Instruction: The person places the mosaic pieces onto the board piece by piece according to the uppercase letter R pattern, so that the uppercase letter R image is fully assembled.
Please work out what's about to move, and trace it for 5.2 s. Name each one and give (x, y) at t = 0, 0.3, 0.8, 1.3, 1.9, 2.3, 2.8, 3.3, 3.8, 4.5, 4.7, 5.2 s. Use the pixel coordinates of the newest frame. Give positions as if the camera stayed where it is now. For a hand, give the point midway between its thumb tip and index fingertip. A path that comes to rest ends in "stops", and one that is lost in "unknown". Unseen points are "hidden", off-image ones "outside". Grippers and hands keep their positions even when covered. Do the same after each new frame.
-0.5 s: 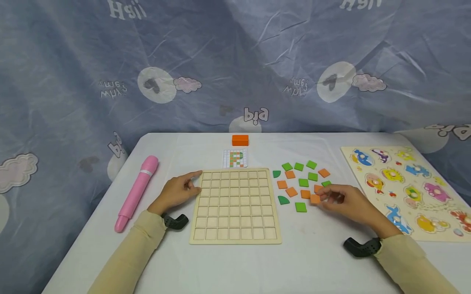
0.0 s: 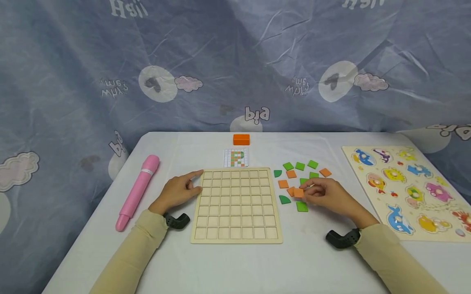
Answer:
orange square tile: (298, 193) (286, 188) (268, 182) (250, 179) (236, 178) (231, 180) (226, 182) stops
right hand: (308, 194) (295, 188) (277, 182) (259, 180) (245, 179) (239, 180) (233, 183) (233, 183) (235, 182) (266, 185) (277, 187) (301, 196)

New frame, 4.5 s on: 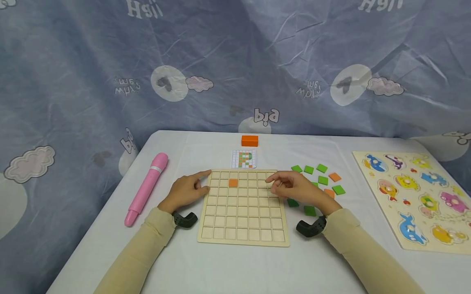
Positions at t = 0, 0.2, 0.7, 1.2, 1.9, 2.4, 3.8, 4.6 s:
light green square tile: (310, 211) (310, 211) (310, 211) (310, 211) (310, 211) (310, 211) (290, 199) (262, 183)
right hand: (275, 187) (285, 189) (310, 200) (318, 203) (321, 211) (321, 213) (300, 199) (272, 184)

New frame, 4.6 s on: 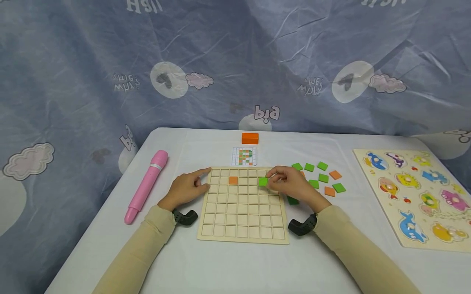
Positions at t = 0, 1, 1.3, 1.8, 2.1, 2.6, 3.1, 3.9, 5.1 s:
light green square tile: (263, 181) (245, 179) stops
right hand: (272, 182) (254, 180) (252, 181) (252, 182) (252, 182) (263, 179) (294, 184) (321, 193) (325, 198)

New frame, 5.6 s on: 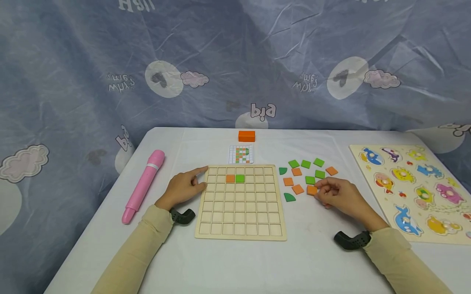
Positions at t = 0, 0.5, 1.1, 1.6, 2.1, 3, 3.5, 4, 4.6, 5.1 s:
orange square tile: (312, 190) (301, 186) (278, 179) (261, 175) (251, 177) stops
right hand: (321, 192) (310, 188) (287, 180) (269, 177) (259, 178) (258, 179) (261, 179) (282, 185) (298, 194) (297, 198)

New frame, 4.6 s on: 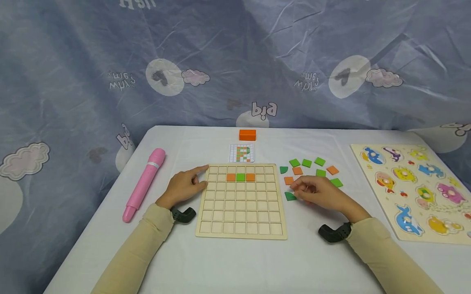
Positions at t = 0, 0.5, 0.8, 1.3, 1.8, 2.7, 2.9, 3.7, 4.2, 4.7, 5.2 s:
dark green quarter-circle tile: (290, 197) (290, 197) (290, 196) (289, 193) (283, 182) (262, 175) stops
right hand: (299, 193) (298, 197) (296, 199) (296, 196) (289, 184) (269, 177) (268, 178) (267, 179) (266, 179) (271, 175) (300, 174)

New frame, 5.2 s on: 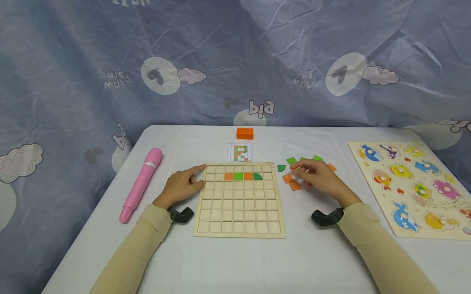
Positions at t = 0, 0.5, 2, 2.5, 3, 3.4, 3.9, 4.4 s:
light green square tile: (309, 177) (309, 177) (309, 177) (304, 174) (284, 176) (264, 176) (244, 178) (231, 182)
right hand: (297, 172) (314, 173) (318, 178) (312, 176) (293, 178) (273, 178) (253, 179) (241, 183)

